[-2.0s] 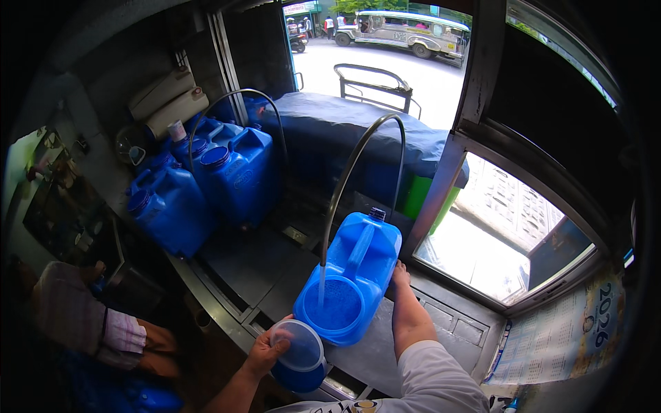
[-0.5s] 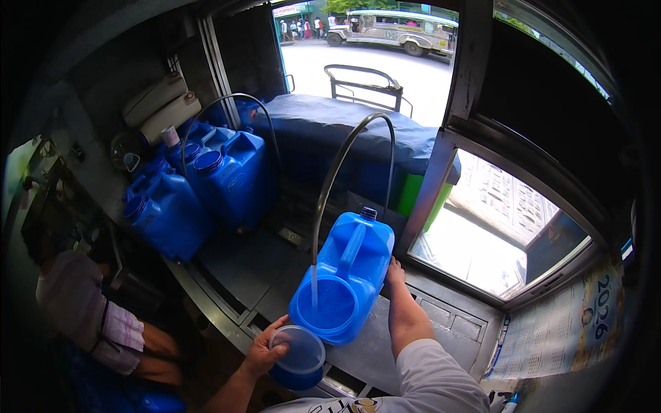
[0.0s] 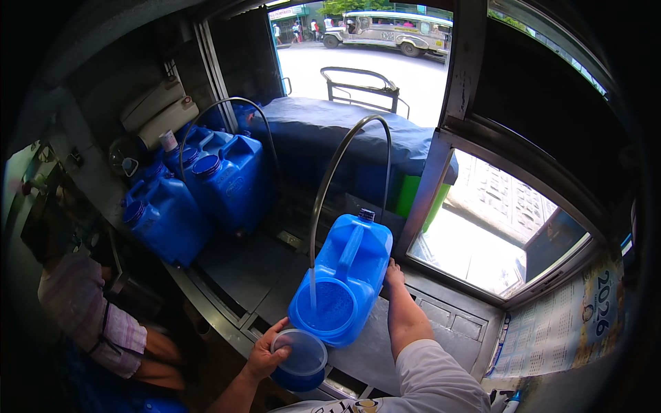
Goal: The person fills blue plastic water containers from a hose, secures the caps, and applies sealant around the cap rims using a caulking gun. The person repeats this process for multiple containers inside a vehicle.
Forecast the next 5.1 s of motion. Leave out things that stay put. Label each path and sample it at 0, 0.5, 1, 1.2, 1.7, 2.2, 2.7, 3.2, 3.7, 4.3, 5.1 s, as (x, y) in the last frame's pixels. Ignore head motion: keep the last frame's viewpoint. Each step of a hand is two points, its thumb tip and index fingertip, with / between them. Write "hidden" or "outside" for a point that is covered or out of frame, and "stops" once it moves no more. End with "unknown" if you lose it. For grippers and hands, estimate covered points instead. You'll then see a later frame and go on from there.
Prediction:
left hand: (288, 351)/(293, 338) (292, 351)/(294, 345) (294, 355)/(295, 352) stops

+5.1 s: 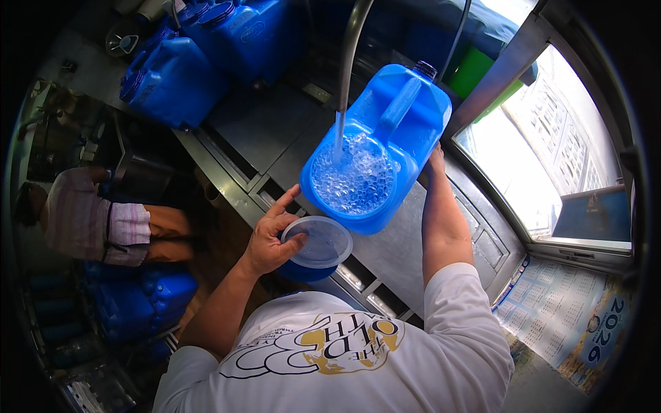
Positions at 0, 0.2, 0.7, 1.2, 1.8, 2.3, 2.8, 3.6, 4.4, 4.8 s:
translucent round inner lid: (317, 242) (317, 241) (316, 242) (315, 242) (316, 240) (316, 247) (301, 248) (372, 163) (363, 166) hidden
blue round screw cap: (308, 273) (308, 272) (308, 274) (307, 273) (309, 267) (310, 279) (296, 295) (356, 304) (395, 202) (346, 160)
left hand: (307, 239)/(308, 230) (307, 238)/(308, 229) (301, 240)/(307, 229) (300, 240)/(307, 228) (302, 236)/(308, 223) (305, 242)/(307, 236) (301, 237)/(299, 215) (367, 194)/(392, 148) (370, 207)/(377, 122) (360, 204)/(346, 125)
right hand: (421, 145)/(434, 138) (424, 145)/(434, 138) (424, 140)/(430, 137) (425, 142)/(432, 135) (424, 158)/(439, 153) (350, 248)/(334, 250) (344, 284)/(318, 239) (357, 310)/(403, 258) (369, 202)/(433, 149) (325, 179)/(364, 125)

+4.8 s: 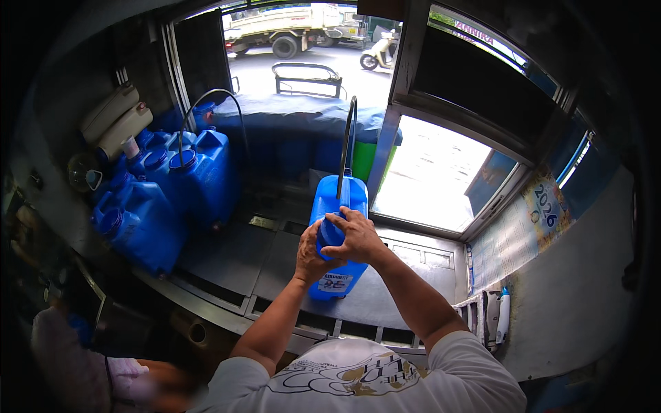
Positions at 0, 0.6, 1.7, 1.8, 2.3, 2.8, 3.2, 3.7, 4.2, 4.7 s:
left hand: (345, 264)/(319, 221) (350, 265)/(322, 222) (353, 265)/(325, 221) (353, 265)/(326, 221) (354, 263)/(324, 215) (331, 257)/(310, 222) (332, 256)/(293, 226) (308, 273)/(279, 247) (286, 300)/(263, 277) (295, 297)/(274, 274)
right hand: (324, 253)/(329, 216) (325, 257)/(334, 215) (332, 257)/(336, 218) (329, 251)/(338, 214) (351, 223)/(360, 210) (391, 346)/(394, 337) (453, 382)/(453, 383) (464, 372)/(465, 370) stops

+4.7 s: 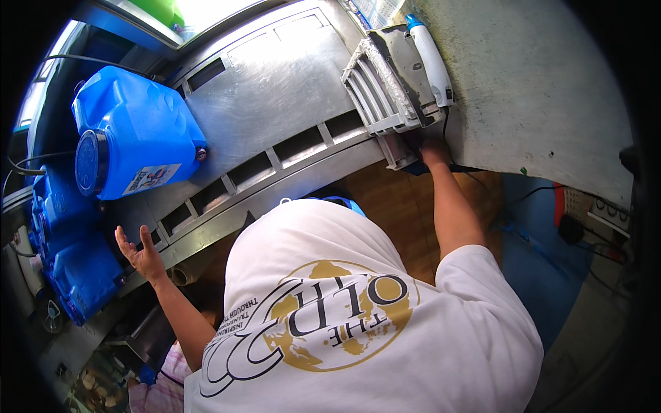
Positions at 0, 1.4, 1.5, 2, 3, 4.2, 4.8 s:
blue plastic water container: (138, 133) (138, 133) (138, 133) (138, 133) (125, 137) (125, 131) (124, 132)
purple printed plastic seal band: hidden (120, 200) (95, 184) (104, 148) (99, 161) stops
white heat gun with blue nozzle: (430, 62) (430, 62) (430, 62) (430, 62) (429, 46) (151, 120) (145, 119)
left hand: (142, 227)/(119, 227) (111, 209)/(110, 190) (87, 195)/(82, 173) (84, 143)/(93, 137) (107, 166)/(82, 127) (118, 178)/(102, 117) (118, 178)/(100, 118)
right hand: (423, 145)/(425, 146) (139, 169)/(139, 164) (115, 137)/(117, 134) (106, 104)/(124, 91) (434, 61)/(424, 66) (193, 117)/(199, 92) (186, 111)/(193, 88)

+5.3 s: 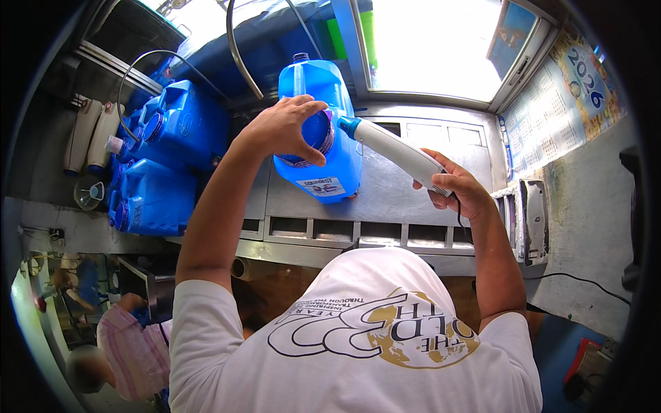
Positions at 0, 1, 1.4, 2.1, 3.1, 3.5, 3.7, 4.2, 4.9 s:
blue plastic water container: (318, 129) (312, 129) (308, 131) (302, 134) (305, 137) (304, 138) (302, 137) (296, 136) (291, 137)
white heat gun with blue nozzle: (396, 153) (385, 156) (366, 128) (199, 149) (345, 164) (322, 172) (310, 173) (270, 171) (206, 155)
left hand: (318, 167)/(321, 104) (317, 173)/(262, 123) (322, 169)/(263, 125) (328, 169)/(272, 122) (327, 164)/(273, 122) (331, 167)/(274, 122) (333, 166)/(275, 122) (336, 167)/(275, 122) (338, 170)/(275, 122)
right hand: (434, 177)/(418, 151) (436, 184)/(421, 154) (435, 151)/(424, 121) (360, 115)/(356, 85) (446, 182)/(422, 137) (431, 188)/(409, 139) (424, 190)/(401, 138) (392, 191)/(362, 133) (327, 149)/(326, 100)

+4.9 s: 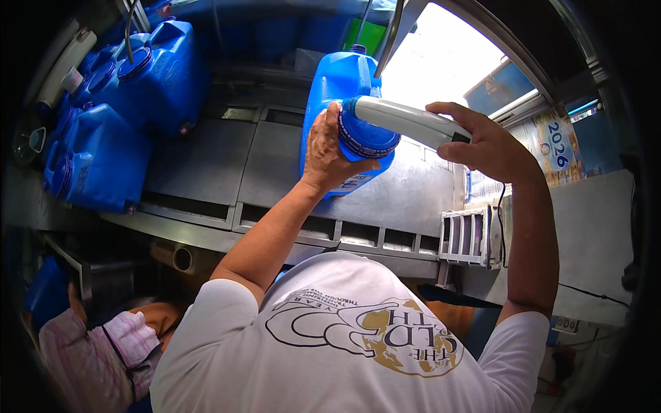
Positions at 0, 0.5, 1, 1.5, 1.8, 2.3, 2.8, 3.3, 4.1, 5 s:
white heat gun with blue nozzle: (406, 121) (442, 196) (430, 200) (420, 208) (420, 204) (427, 197) (417, 203) (424, 205) (416, 203) (397, 215)
left hand: (377, 170)/(337, 103) (357, 168)/(332, 102) (330, 171)/(324, 118) (338, 195)/(344, 157) (329, 138)/(322, 99) (328, 144)/(325, 109) (335, 131)/(330, 98) (336, 124)/(331, 95) (325, 124)/(326, 97) (333, 116)/(333, 93)
right hand: (439, 157)/(429, 112) (475, 242)/(469, 198) (454, 245)/(452, 210) (449, 253)/(446, 214) (446, 252)/(447, 212) (454, 250)/(453, 203) (451, 252)/(448, 206) (440, 250)/(439, 219) (432, 253)/(435, 218) (415, 265)/(425, 224)

